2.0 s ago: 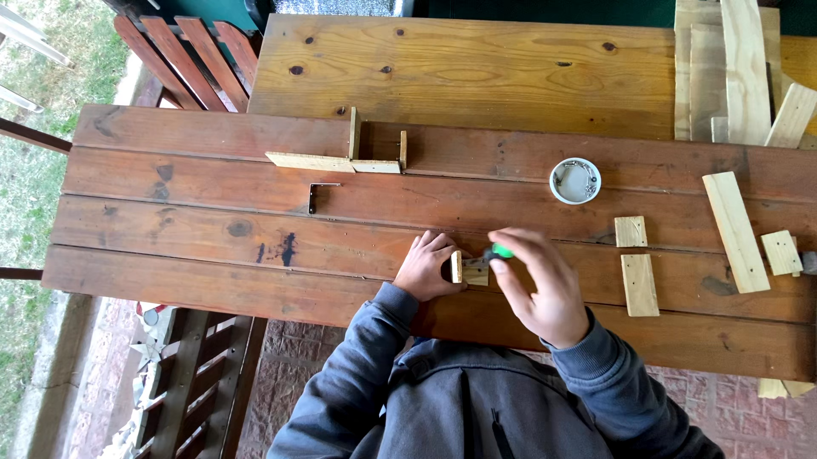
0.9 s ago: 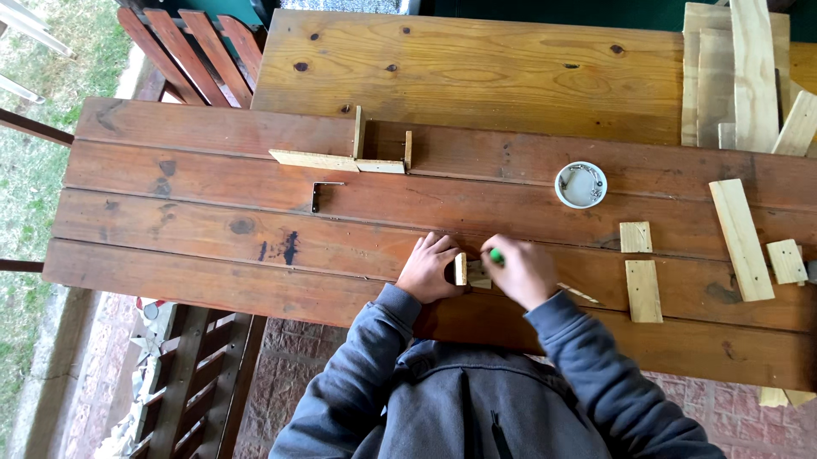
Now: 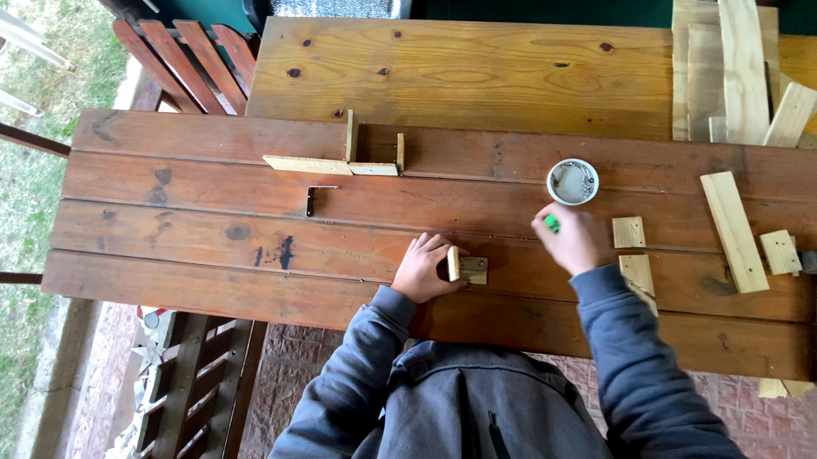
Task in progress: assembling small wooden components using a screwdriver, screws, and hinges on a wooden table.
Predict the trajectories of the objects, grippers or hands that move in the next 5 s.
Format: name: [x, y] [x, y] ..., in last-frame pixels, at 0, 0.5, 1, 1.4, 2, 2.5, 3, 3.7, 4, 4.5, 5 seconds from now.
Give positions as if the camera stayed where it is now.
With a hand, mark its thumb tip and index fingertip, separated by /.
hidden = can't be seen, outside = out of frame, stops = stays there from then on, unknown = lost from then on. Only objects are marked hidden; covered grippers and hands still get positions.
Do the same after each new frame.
green-handled screwdriver: [554, 224] [494, 280] [515, 281] [655, 243] [604, 243] [497, 290] [509, 272] [550, 240] [523, 257] stops
small square wooden block: [474, 270] [478, 270] [502, 270] [643, 230] [637, 231] [630, 232] stops
rectangular wooden slat with holes: [453, 264] [410, 237] [404, 236] [404, 234] [436, 229] [468, 280] [480, 265] stops
metal L-bracket: [466, 269] [441, 235] [437, 241] [436, 249] [442, 255] [457, 293] [469, 271] stops
left hand: [470, 285]/[455, 252] [453, 254]/[433, 219] [433, 238]/[426, 211] [425, 239]/[435, 221] [445, 251]/[442, 235] [462, 290]/[471, 273] [451, 283]/[458, 258] [470, 279]/[469, 267] stops
right hand: [539, 223]/[540, 219] [474, 294]/[482, 258] [498, 290]/[506, 263] [624, 237]/[658, 232] [582, 236]/[595, 215] [485, 298]/[478, 268] [494, 283]/[495, 254] [536, 244]/[549, 193] [513, 258]/[521, 219] [491, 252]/[508, 242] [490, 253]/[511, 241]

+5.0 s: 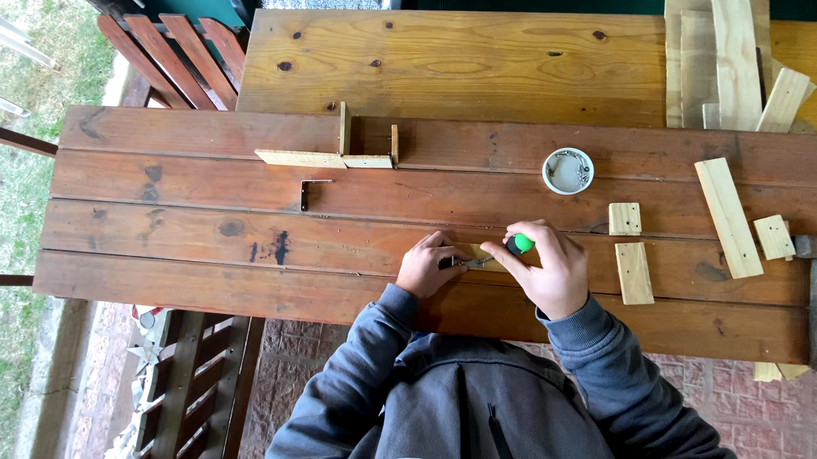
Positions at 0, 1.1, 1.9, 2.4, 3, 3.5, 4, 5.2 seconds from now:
green-handled screwdriver: [514, 246] [499, 243] [489, 257] [489, 260] [489, 259] [476, 264] [492, 254] [469, 263]
right hand: [487, 241]/[509, 229] [479, 246]/[490, 217] [491, 259]/[491, 249] [495, 262]/[484, 249] [495, 264]/[481, 246] [485, 272]/[473, 252] [502, 262]/[480, 237] [486, 268]/[478, 258]

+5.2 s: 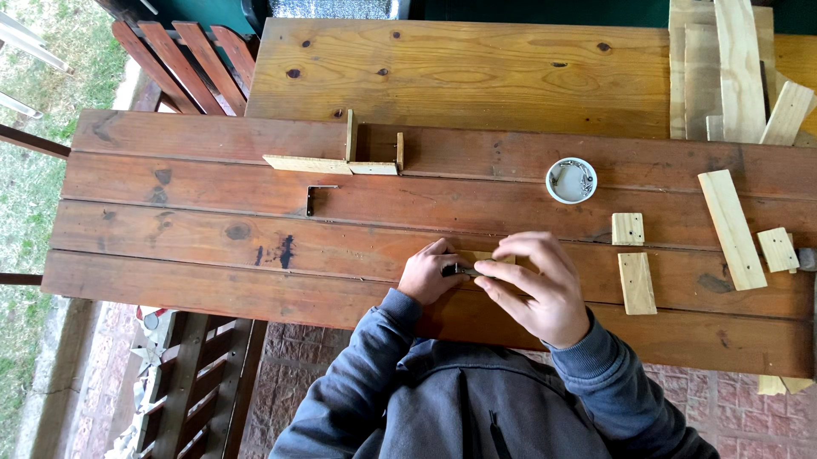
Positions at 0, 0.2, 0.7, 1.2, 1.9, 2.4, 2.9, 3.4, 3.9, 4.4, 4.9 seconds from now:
green-handled screwdriver: [470, 270] [479, 272] [479, 270] [477, 271] [478, 270] [483, 269] [526, 259] [494, 271] [574, 204] [566, 197] [496, 256]
right hand: [486, 276]/[479, 265] [489, 272]/[475, 261] [485, 277]/[472, 261] [487, 277]/[477, 259] [489, 271]/[478, 255] [485, 272]/[473, 255] [525, 261]/[500, 238] [484, 272]/[490, 266] [562, 204]/[564, 199] [564, 203]/[569, 148] [479, 255]/[479, 231]

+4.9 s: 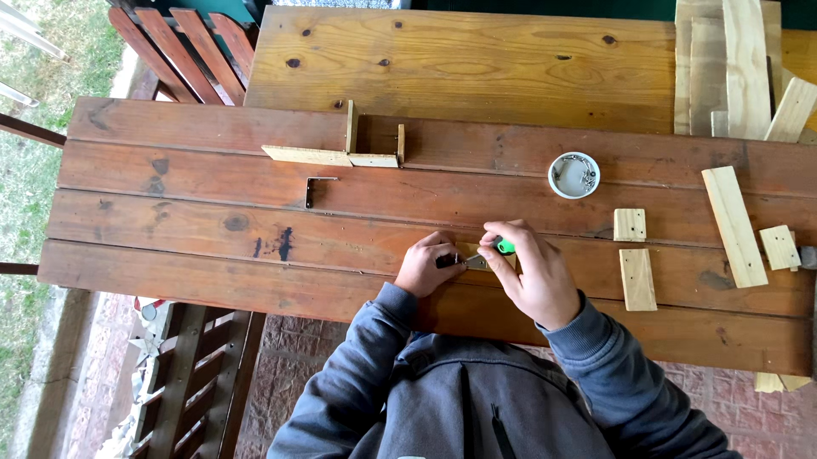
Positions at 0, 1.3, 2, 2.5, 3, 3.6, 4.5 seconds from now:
green-handled screwdriver: [499, 249] [480, 257] [474, 253] [468, 258] [470, 262] [467, 265] [463, 269]
right hand: [481, 248]/[482, 223] [465, 263]/[480, 254] [480, 257]/[474, 239] [473, 261]/[470, 250] [477, 266]/[458, 255] [466, 271]/[452, 259] [467, 276]/[450, 257]

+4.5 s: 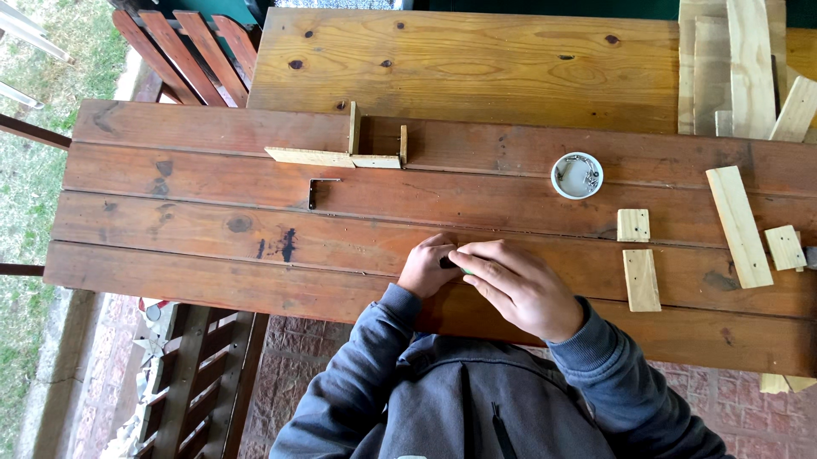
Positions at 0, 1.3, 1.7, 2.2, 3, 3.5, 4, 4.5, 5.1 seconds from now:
green-handled screwdriver: [466, 270] [478, 253] [470, 264] [516, 243] [495, 257] [601, 179] [519, 249] [512, 258] [509, 261]
metal L-bracket: hidden [464, 262] [461, 261] [470, 264] [464, 261] [473, 262] [455, 264] [355, 211] [323, 181]
left hand: [465, 270]/[458, 260] [467, 271]/[464, 260] [470, 270]/[460, 259] [467, 271]/[462, 259] [466, 269]/[465, 254] [469, 271]/[467, 254] [459, 254]/[454, 251] [355, 220]/[363, 213] [320, 183]/[316, 172]
right hand: [470, 277]/[453, 258] [478, 263]/[466, 234] [475, 270]/[454, 250] [523, 248]/[495, 229] [476, 255]/[474, 250] [584, 178]/[587, 170] [498, 264]/[496, 239] [492, 269]/[491, 247] [489, 268]/[492, 245]

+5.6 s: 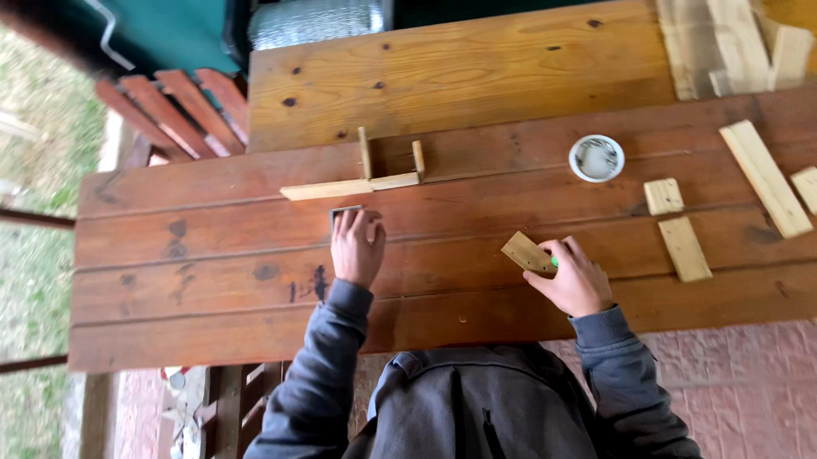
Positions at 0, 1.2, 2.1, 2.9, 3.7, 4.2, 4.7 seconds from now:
green-handled screwdriver: [554, 261] [694, 249] hidden [503, 200] [533, 288] [554, 252] [533, 252]
rectangular wooden slat with holes: [527, 254] [680, 234] [701, 247] stops
small L-shaped wooden assembly with bracket: [403, 172] [403, 172] [403, 172] [435, 173] [497, 233] [513, 251] [505, 261]
left hand: [377, 229]/[378, 219] [448, 252]/[446, 223] [463, 241]/[462, 213] [451, 241]/[444, 218] [496, 259]/[478, 236] [504, 283]/[497, 242] [510, 281]/[499, 243]
right hand: [523, 275]/[542, 251] [659, 251]/[691, 239] [508, 202]/[504, 171] [448, 186]/[455, 183] [510, 273]/[506, 257] [532, 245]/[528, 235] [519, 254]/[520, 246]

